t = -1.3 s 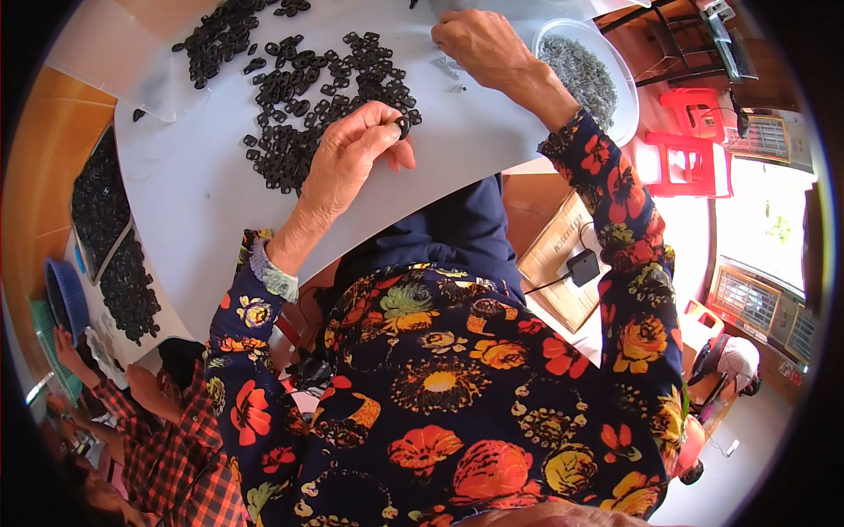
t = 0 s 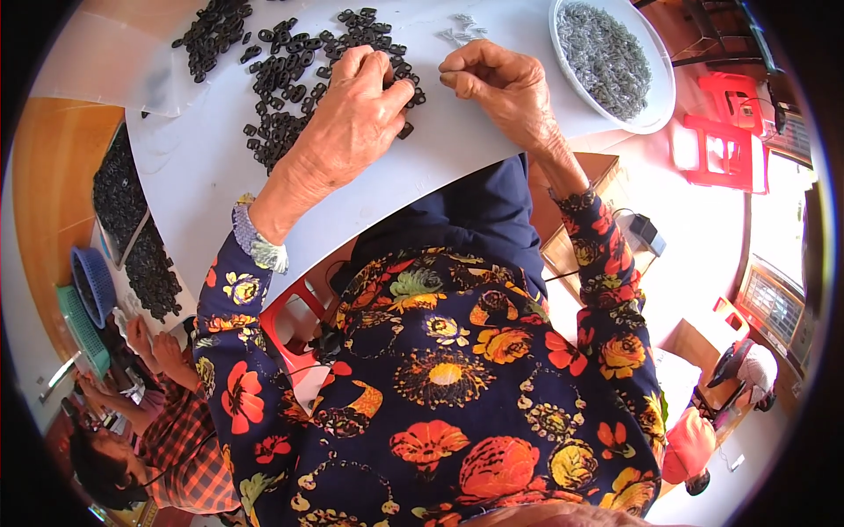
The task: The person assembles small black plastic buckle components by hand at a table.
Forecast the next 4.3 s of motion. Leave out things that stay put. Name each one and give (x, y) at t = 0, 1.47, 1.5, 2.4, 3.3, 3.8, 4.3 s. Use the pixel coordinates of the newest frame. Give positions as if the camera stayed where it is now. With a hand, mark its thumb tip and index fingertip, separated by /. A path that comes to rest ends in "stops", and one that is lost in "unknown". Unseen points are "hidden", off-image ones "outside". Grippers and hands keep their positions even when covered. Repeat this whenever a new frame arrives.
left hand: (397, 111)/(402, 95) (404, 78)/(417, 77) (403, 78)/(416, 77) (408, 85)/(421, 85) (407, 88)/(415, 87) (397, 80)/(407, 74) (391, 71)/(409, 79)
right hand: (449, 79)/(445, 71) (430, 68)/(428, 56) (430, 68)/(429, 54) (428, 68)/(423, 65) (420, 65)/(421, 77) (419, 78)/(418, 72) (418, 81)/(415, 74)

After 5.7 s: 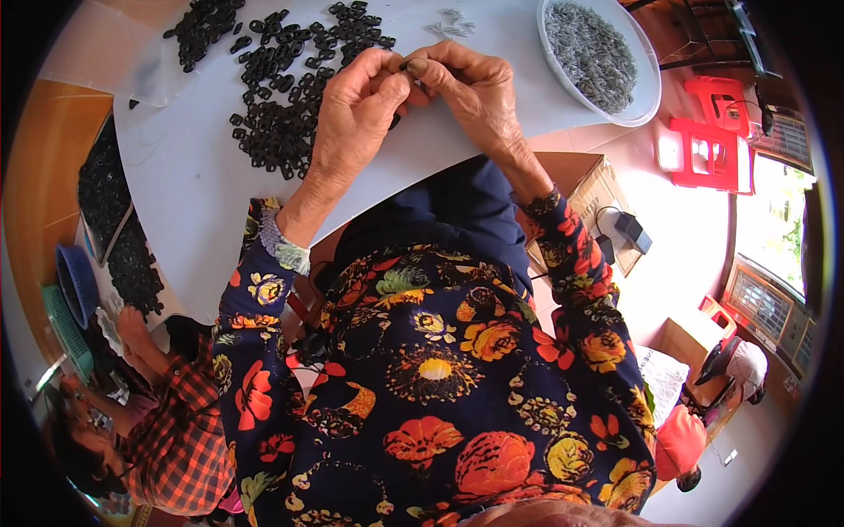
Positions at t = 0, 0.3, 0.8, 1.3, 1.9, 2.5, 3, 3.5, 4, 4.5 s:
black plastic buckle frame: (406, 69) (410, 70) (413, 76) (413, 76) (414, 61) (426, 67) (421, 72) (402, 80) (407, 78) (415, 70)
black plastic oval buckle insert: hidden hidden hidden hidden hidden hidden hidden (395, 64) (400, 58) (412, 58)
left hand: (404, 77)/(409, 80) (405, 77)/(420, 84) (404, 78)/(417, 93) (409, 79)/(419, 87) (410, 70)/(423, 83) (323, 81)/(330, 67) (345, 85)/(349, 71) (376, 60)/(390, 55) (387, 55)/(395, 52) (402, 39)/(405, 51)
right hand: (417, 64)/(409, 63) (419, 63)/(406, 62) (425, 64)/(414, 66) (422, 61)/(419, 70) (428, 58)/(421, 64) (435, 68)/(427, 65) (431, 74)/(423, 66) (414, 88)/(410, 62) (416, 81)/(412, 52) (428, 71)/(424, 45)

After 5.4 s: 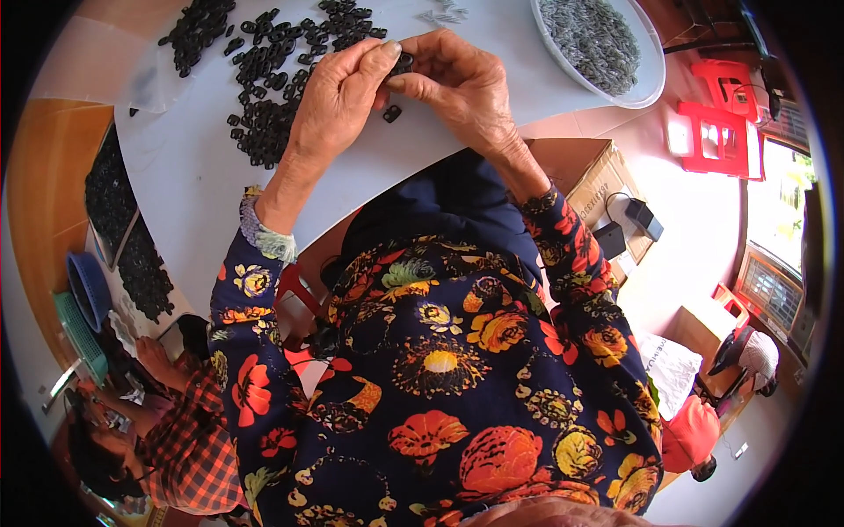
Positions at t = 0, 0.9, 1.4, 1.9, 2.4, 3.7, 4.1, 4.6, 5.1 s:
black plastic buckle frame: (392, 113) (392, 113) (392, 113) (392, 113) (392, 113) (370, 98) (379, 107) (385, 93) (405, 120)
left hand: (399, 46)/(398, 66) (391, 59)/(383, 86) (387, 53)/(387, 81) outside/(298, 26) unknown
right hand: (394, 81)/(397, 52) (394, 89)/(404, 68) (396, 82)/(402, 61) (420, 56)/(413, 44) (414, 53)/(404, 54) (388, 103)/(387, 97) (398, 102)/(394, 90) (400, 101)/(402, 92) (435, 10)/(436, 5)

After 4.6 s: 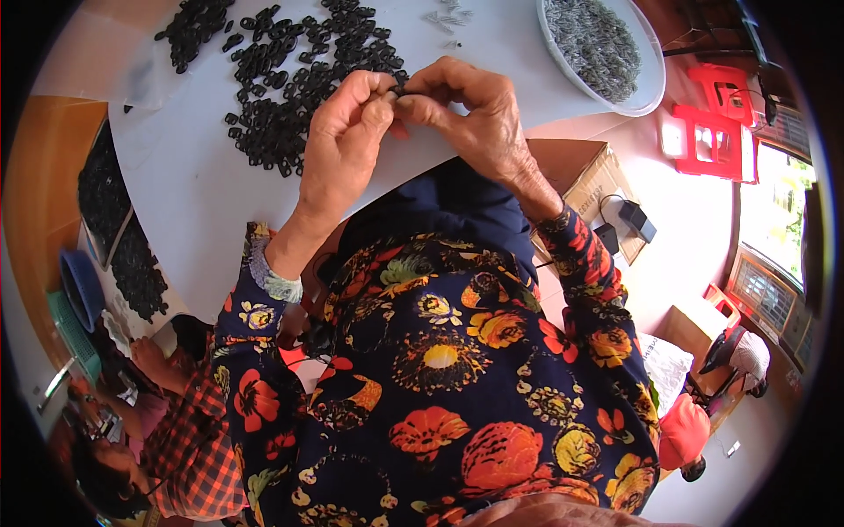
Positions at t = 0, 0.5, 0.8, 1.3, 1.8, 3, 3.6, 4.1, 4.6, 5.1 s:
black plastic buckle frame: (397, 92) (414, 120) (417, 122) (420, 122) (414, 101) (421, 103) stops
left hand: (386, 100)/(399, 91) (412, 121)/(419, 124) (416, 125)/(423, 127) (419, 125)/(428, 125) (409, 100)/(418, 103) (412, 103)/(421, 106) (415, 104)/(423, 100) (409, 102)/(415, 100) (411, 100)/(420, 95) (416, 101)/(423, 99)
right hand: (410, 101)/(412, 92) (447, 11)/(447, 5) (446, 7)/(438, 4) outside/(423, 1) (443, 82)/(434, 75) (436, 89)/(427, 72) (431, 88)/(425, 87) (426, 77)/(426, 86) (420, 82)/(419, 87) (426, 84)/(423, 86)

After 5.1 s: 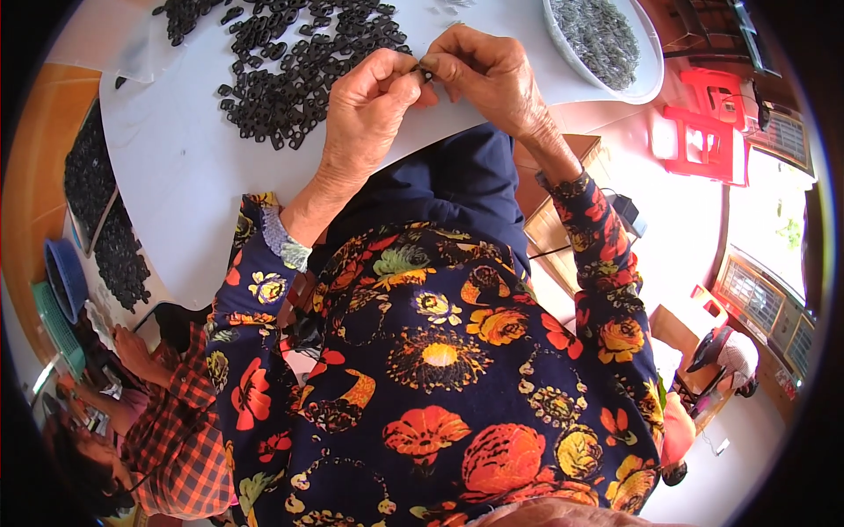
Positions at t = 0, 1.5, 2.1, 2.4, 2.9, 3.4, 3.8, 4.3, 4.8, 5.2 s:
black plastic buckle frame: (425, 72) (424, 66) (426, 71) (397, 78) (415, 58) (417, 52) (415, 56) (414, 74) stops
black plastic oval buckle insert: hidden hidden (280, 42) (318, 37) (406, 35) (418, 36) (413, 45) (414, 65) (417, 71) (416, 72)
left hand: (418, 78)/(425, 77) (323, 47)/(329, 45) (282, 46)/(282, 35) (361, 32)/(377, 42) (390, 34)/(404, 49) (407, 38)/(410, 50) (394, 45)/(395, 55) (402, 55)/(389, 68) (408, 61)/(394, 73) (410, 61)/(399, 71)
right hand: (431, 62)/(426, 64) (432, 59)/(431, 56) (429, 70)/(425, 66) (403, 73)/(391, 64) (429, 56)/(422, 28) (431, 51)/(427, 25) (418, 64)/(419, 31) (409, 90)/(415, 55) (409, 97)/(423, 65) (410, 95)/(425, 64)

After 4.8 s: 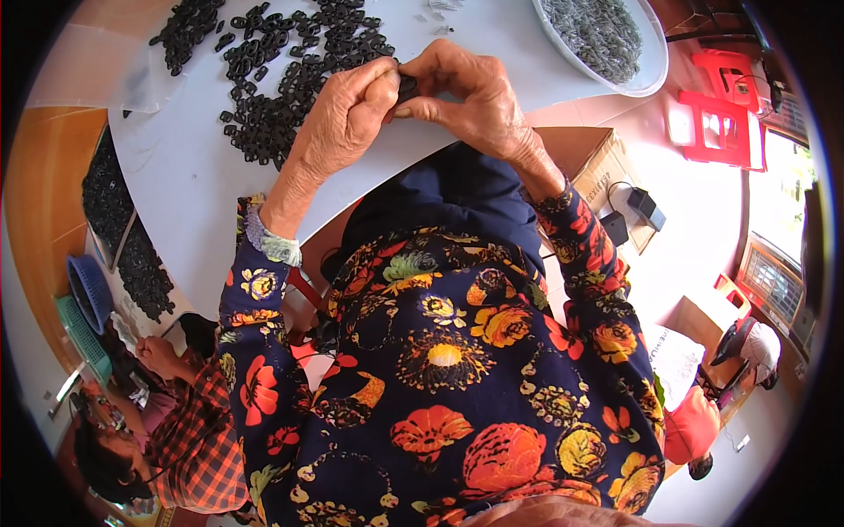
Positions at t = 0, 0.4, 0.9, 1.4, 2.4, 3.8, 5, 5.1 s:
left hand: (395, 75)/(385, 86) (398, 75)/(390, 85) (404, 75)/(395, 88) (406, 70)/(399, 86) (428, 85)/(414, 129) (329, 53)/(331, 36) (385, 63)/(388, 48) (395, 63)/(394, 54)
right hand: (402, 110)/(412, 76) (403, 108)/(414, 76) (406, 105)/(421, 80) (405, 101)/(421, 77) (399, 23)/(399, 20) (412, 64)/(414, 61) (408, 60)/(402, 53) (412, 53)/(406, 51)

